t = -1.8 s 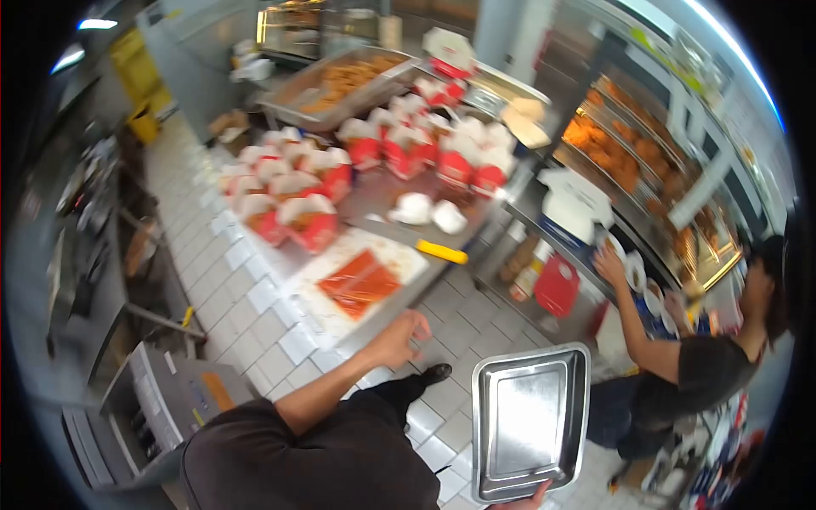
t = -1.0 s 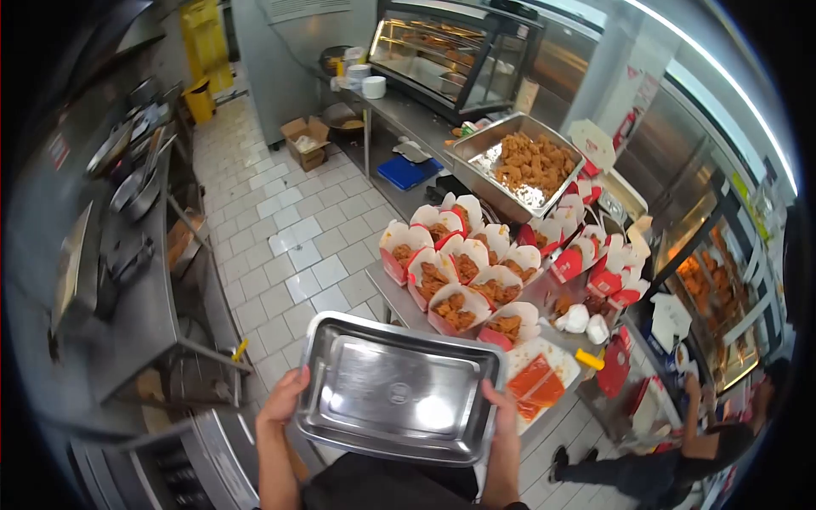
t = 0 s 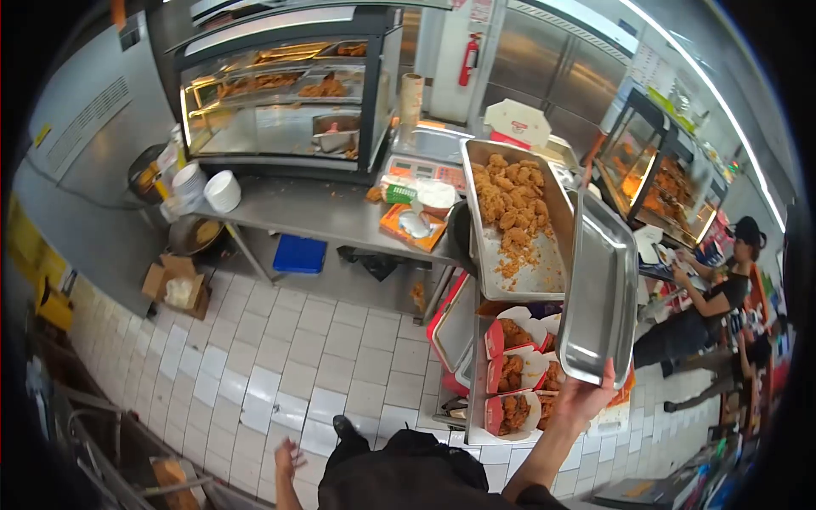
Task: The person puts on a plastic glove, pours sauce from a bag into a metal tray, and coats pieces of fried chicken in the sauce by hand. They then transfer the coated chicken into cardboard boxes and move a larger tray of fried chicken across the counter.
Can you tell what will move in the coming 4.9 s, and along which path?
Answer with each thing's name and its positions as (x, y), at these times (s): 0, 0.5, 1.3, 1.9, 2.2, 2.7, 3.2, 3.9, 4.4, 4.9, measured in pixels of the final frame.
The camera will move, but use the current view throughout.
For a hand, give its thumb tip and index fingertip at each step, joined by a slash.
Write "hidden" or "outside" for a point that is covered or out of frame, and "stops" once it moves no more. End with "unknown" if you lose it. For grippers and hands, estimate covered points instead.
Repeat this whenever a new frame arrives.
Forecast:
shallow steel tray: (598, 291) (607, 369) (611, 258) (494, 148) (453, 145) stops
large steel pan of fried chicken: (516, 219) (520, 237) (414, 246) (325, 235) (322, 225) (324, 210) (335, 207) stops
left hand: (290, 437)/(298, 442) (474, 197)/(468, 199) (305, 220)/(303, 210) (276, 273)/(270, 275) (289, 265)/(280, 267) (294, 240)/(290, 242) (235, 227)/(234, 236) (365, 167)/(365, 164) (371, 175)/(374, 172) (407, 187)/(419, 176)
right hand: (611, 362)/(606, 343) (596, 442)/(592, 429) (620, 308)/(618, 298) (508, 156)/(505, 160) (466, 149)/(464, 157) (432, 163)/(442, 167) (429, 197)/(438, 188) (422, 211)/(422, 209) (461, 171)/(461, 167) (427, 176)/(437, 162)

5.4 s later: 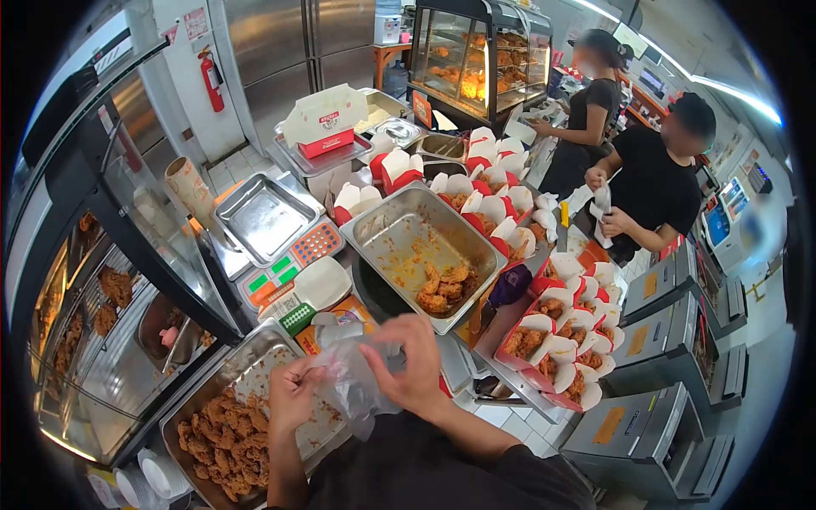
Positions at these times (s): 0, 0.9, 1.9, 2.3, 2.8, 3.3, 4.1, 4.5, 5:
left hand: (327, 370)/(329, 365) (317, 373)/(322, 369) (343, 376)/(332, 368) (343, 366)/(340, 354) (345, 350)/(339, 331) (393, 389)/(392, 374) (333, 343)/(310, 330) (314, 323)/(271, 298) (285, 319)/(241, 299)
right hand: (359, 364)/(370, 328) (367, 347)/(370, 311) (386, 364)/(380, 349) (399, 355)/(386, 328) (392, 341)/(405, 315) (400, 352)/(402, 316) (336, 368)/(340, 361) (319, 377)/(322, 371) (319, 399)/(322, 397)

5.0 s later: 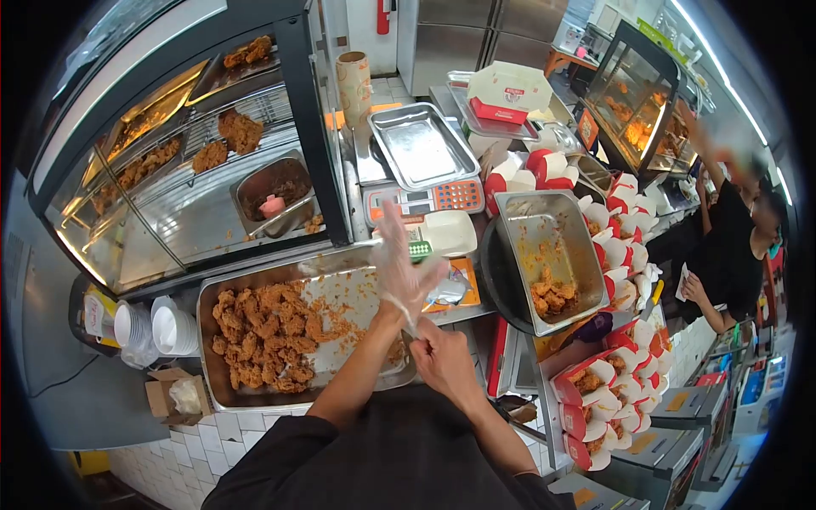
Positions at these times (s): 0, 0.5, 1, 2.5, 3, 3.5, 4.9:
small steel lid: (560, 138) (560, 138) (560, 138) (558, 133) (535, 166) (574, 131) (564, 140)
left hand: (443, 248)/(399, 206) (418, 297)/(406, 227) (415, 264)/(427, 243) (328, 251)/(316, 241) (332, 247)/(321, 238) (331, 244)/(319, 235) (295, 377)/(280, 373)
right hand: (420, 339)/(426, 338) (392, 367)/(401, 366) (389, 375)/(401, 372) (562, 135)/(565, 132) (546, 165)/(541, 168) (581, 137)/(583, 139) (497, 151)/(493, 151)

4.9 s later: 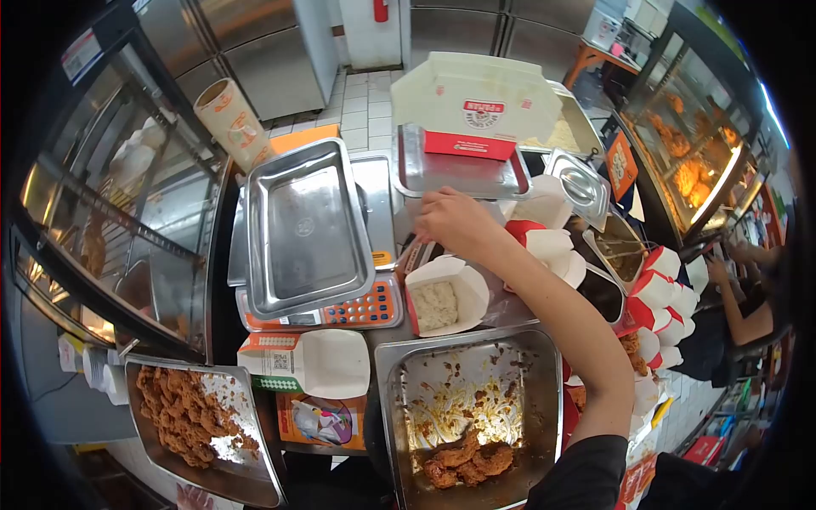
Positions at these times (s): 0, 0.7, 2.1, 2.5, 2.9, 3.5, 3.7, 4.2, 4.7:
clear bag of dark sauce: (416, 252) (436, 215) outside outside outside outside outside outside outside
left hand: (183, 471)/(174, 462) (187, 476)/(180, 468) outside outside outside outside outside outside outside
right hand: (432, 231)/(427, 230) (451, 190)/(444, 185) outside outside outside outside outside outside outside

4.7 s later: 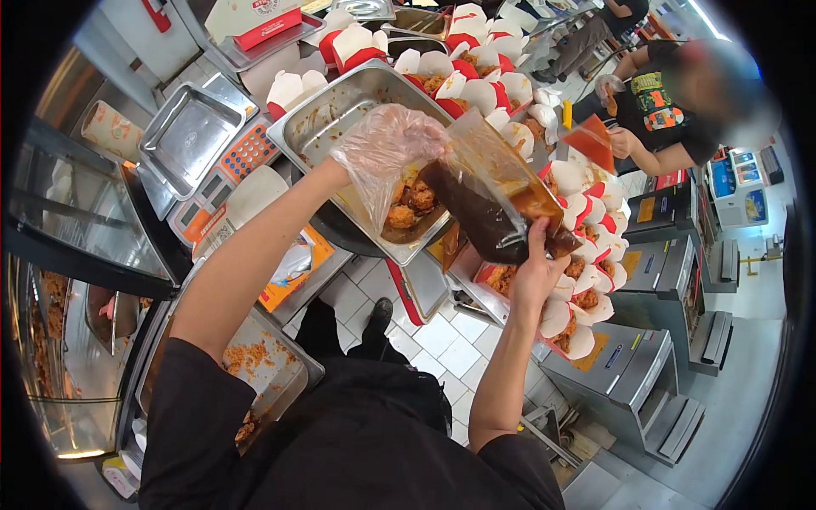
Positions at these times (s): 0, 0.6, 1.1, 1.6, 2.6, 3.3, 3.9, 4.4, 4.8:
clear bag of dark sauce: (495, 194) (518, 205) (509, 198) (493, 236) (163, 172) (165, 166) (213, 121) (210, 115) (209, 110)
left hand: (441, 153)/(440, 151) (478, 134)/(487, 133) (456, 129)/(466, 123) (487, 179)/(503, 180) (115, 166)/(113, 176) (141, 157)/(135, 159) (201, 109)/(196, 110) (186, 97)/(179, 93) (314, 101)/(305, 76)
right hand: (544, 217)/(540, 212) (556, 238)/(556, 229) (548, 223)/(558, 214) (474, 279)/(504, 247) (461, 310)/(472, 273) (444, 310)/(450, 281) (444, 319)/(450, 289) (454, 320)/(458, 294) (458, 326)/(463, 300)

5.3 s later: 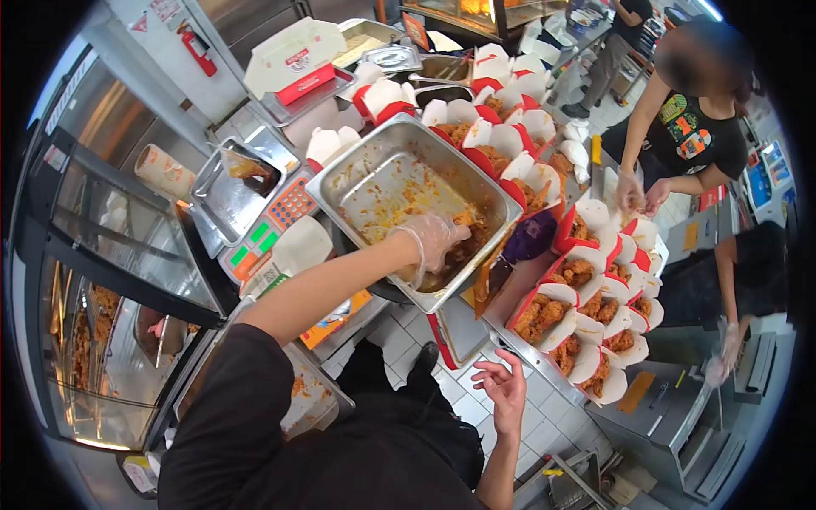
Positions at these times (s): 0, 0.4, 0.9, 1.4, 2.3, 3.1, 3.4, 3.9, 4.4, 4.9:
sauced fried chicken pieces: (450, 238) (416, 210) (391, 204) (383, 210) (392, 212) (406, 219) (409, 210) (398, 204) (416, 208) (448, 201)
left hand: (432, 262)/(458, 238) (408, 236)/(430, 202) (394, 216)/(409, 180) (384, 216)/(399, 186) (396, 237)/(410, 189) (418, 254)/(433, 196) (412, 232)/(418, 197) (415, 218)/(408, 192) (416, 222)/(421, 190) (464, 224)/(459, 202)
right hand: (484, 377)/(495, 351) (479, 365)/(492, 334) (485, 374)/(497, 348) (475, 363)/(486, 336) (481, 361)/(492, 335) (479, 362)/(490, 335) (515, 326)/(524, 299) (542, 329)/(548, 309) (525, 358)/(528, 343) (494, 339)/(496, 324)

